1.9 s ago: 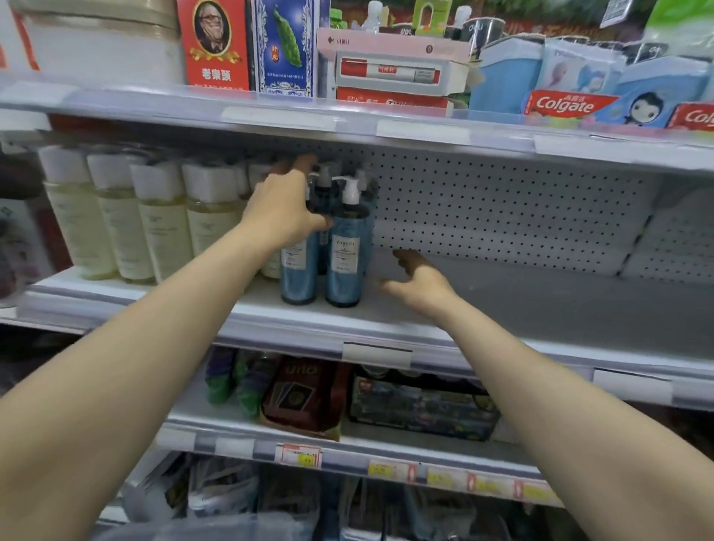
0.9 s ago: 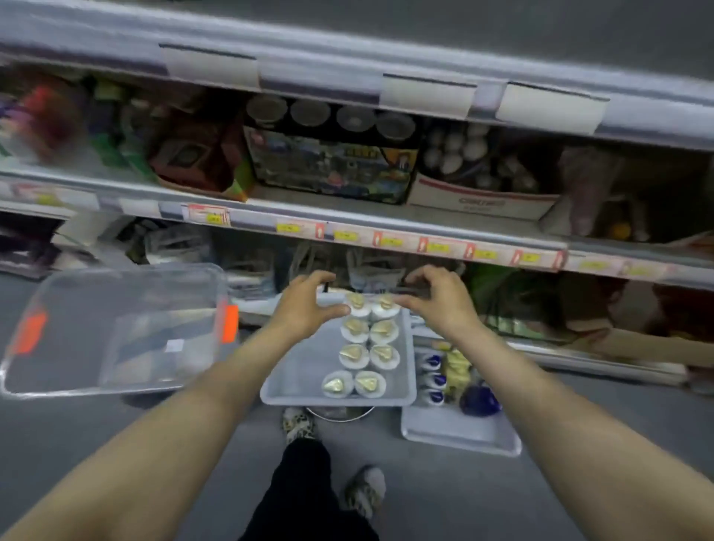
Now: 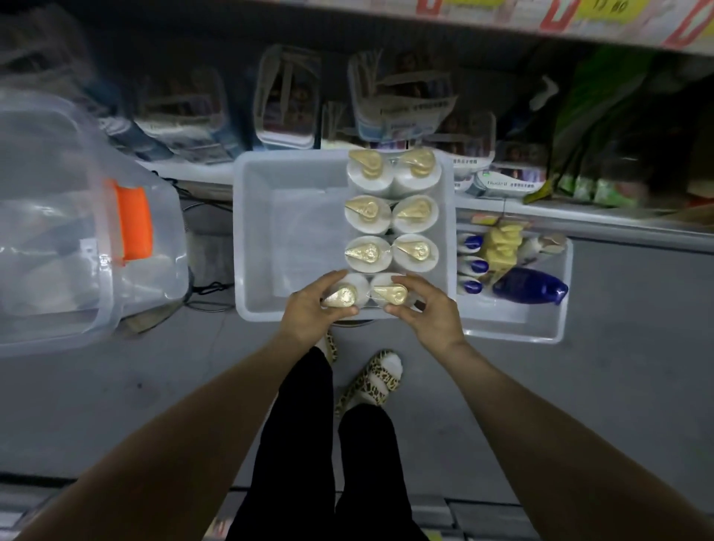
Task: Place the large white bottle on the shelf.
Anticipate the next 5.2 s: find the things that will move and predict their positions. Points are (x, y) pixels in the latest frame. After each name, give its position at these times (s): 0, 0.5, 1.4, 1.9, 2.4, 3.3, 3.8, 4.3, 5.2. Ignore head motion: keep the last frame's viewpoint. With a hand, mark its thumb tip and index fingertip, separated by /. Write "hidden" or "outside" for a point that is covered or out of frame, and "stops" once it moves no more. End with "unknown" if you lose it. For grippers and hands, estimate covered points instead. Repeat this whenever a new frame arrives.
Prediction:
twin pack of white bottles with gold pumps: (366, 293) (417, 275) hidden hidden hidden hidden hidden hidden hidden
left hand: (359, 314)/(348, 273) (388, 198)/(387, 179) unknown
right hand: (384, 309)/(390, 281) (484, 214)/(480, 181) unknown

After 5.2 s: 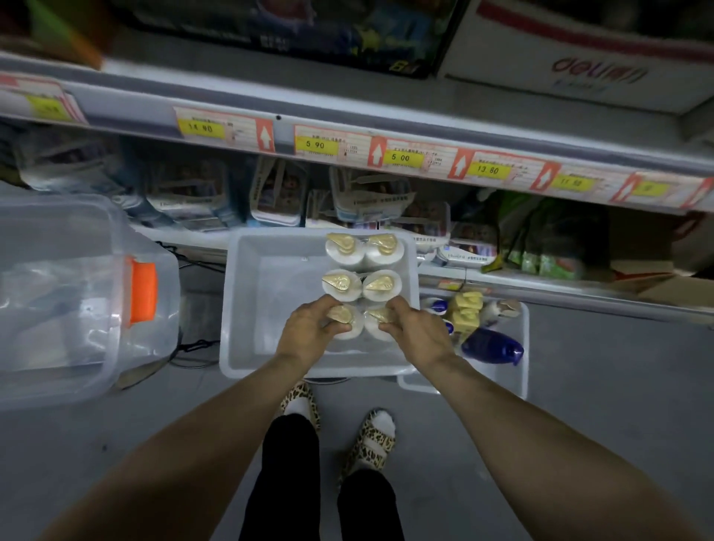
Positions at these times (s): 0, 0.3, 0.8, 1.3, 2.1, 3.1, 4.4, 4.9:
left hand: (349, 325)/(344, 311) (355, 319)/(345, 291) unknown
right hand: (381, 320)/(393, 306) (401, 311)/(419, 290) unknown

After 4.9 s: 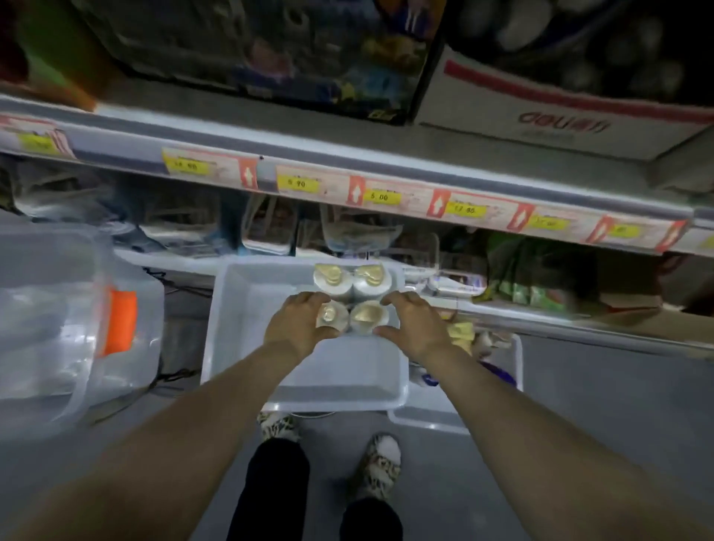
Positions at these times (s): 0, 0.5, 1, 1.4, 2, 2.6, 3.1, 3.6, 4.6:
twin pack of white bottles with gold pumps: (350, 317) (350, 315) (347, 339) hidden hidden hidden hidden hidden hidden
left hand: (337, 331)/(327, 298) (335, 314)/(331, 299) (316, 327)/(306, 296) unknown

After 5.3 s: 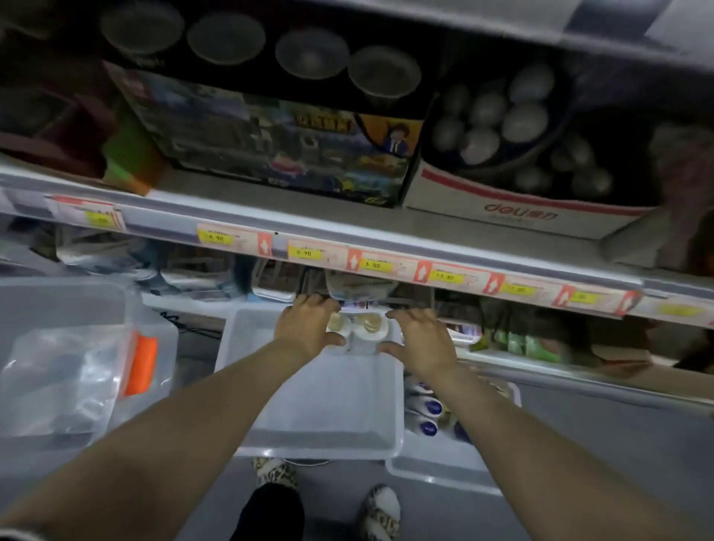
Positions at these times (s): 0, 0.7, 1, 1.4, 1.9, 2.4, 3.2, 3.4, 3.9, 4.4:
twin pack of white bottles with gold pumps: (355, 331) (348, 342) (331, 354) (281, 310) hidden hidden hidden hidden hidden hidden
left hand: (345, 338)/(338, 305) (332, 338)/(331, 321) (311, 345)/(310, 319) (171, 255)/outside unknown
right hand: (377, 342)/(388, 312) (363, 336)/(371, 326) (354, 347)/(363, 326) (300, 28)/(387, 19) unknown

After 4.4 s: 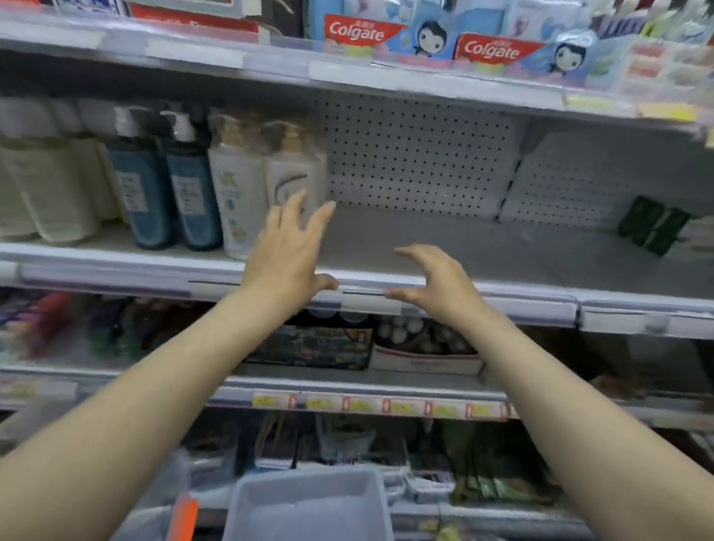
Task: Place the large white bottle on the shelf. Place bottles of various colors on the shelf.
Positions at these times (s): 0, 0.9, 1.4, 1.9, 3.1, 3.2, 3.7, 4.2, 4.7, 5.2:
white Head & Shoulders bottle with blue pump: outside outside outside outside outside outside outside outside (546, 305) (471, 230)
white Head & Shoulders bottle with blue pump: outside outside outside outside outside outside outside (513, 525) (442, 278) (374, 199)
left hand: (338, 283)/(329, 200) outside/(466, 530) outside outside outside outside outside (520, 497)/(495, 478) (456, 252)/(434, 230) (385, 173)/(374, 165)
right hand: (384, 291)/(397, 249) outside outside outside outside outside outside outside/(587, 519) (563, 314)/(543, 285) (481, 237)/(479, 218)

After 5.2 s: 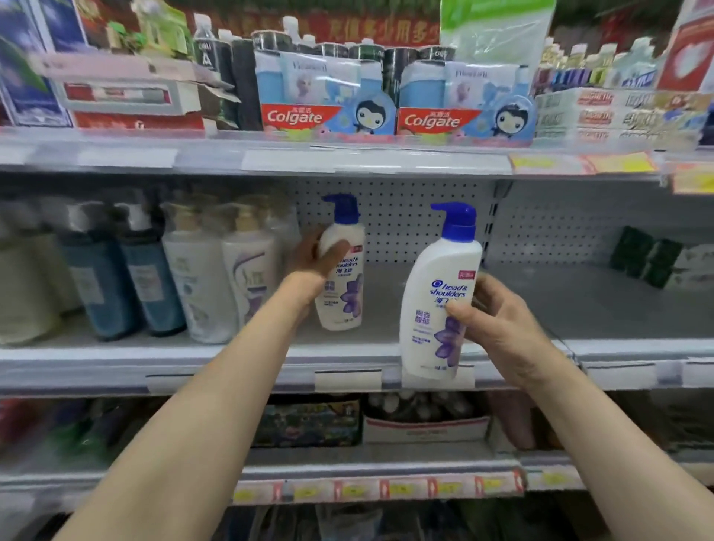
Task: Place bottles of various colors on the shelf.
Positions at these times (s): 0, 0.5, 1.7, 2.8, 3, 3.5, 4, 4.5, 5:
white Head & Shoulders bottle with blue pump: (438, 299) (420, 288) (332, 282) hidden hidden hidden hidden hidden hidden
white Head & Shoulders bottle with blue pump: (340, 268) (338, 261) (347, 240) stops
left hand: (347, 242)/(338, 233) (341, 239)/(336, 224) (341, 270)/(307, 221) outside outside outside outside outside outside
right hand: (450, 307)/(449, 283) (424, 294)/(430, 276) (367, 293)/(384, 265) outside outside outside outside outside outside

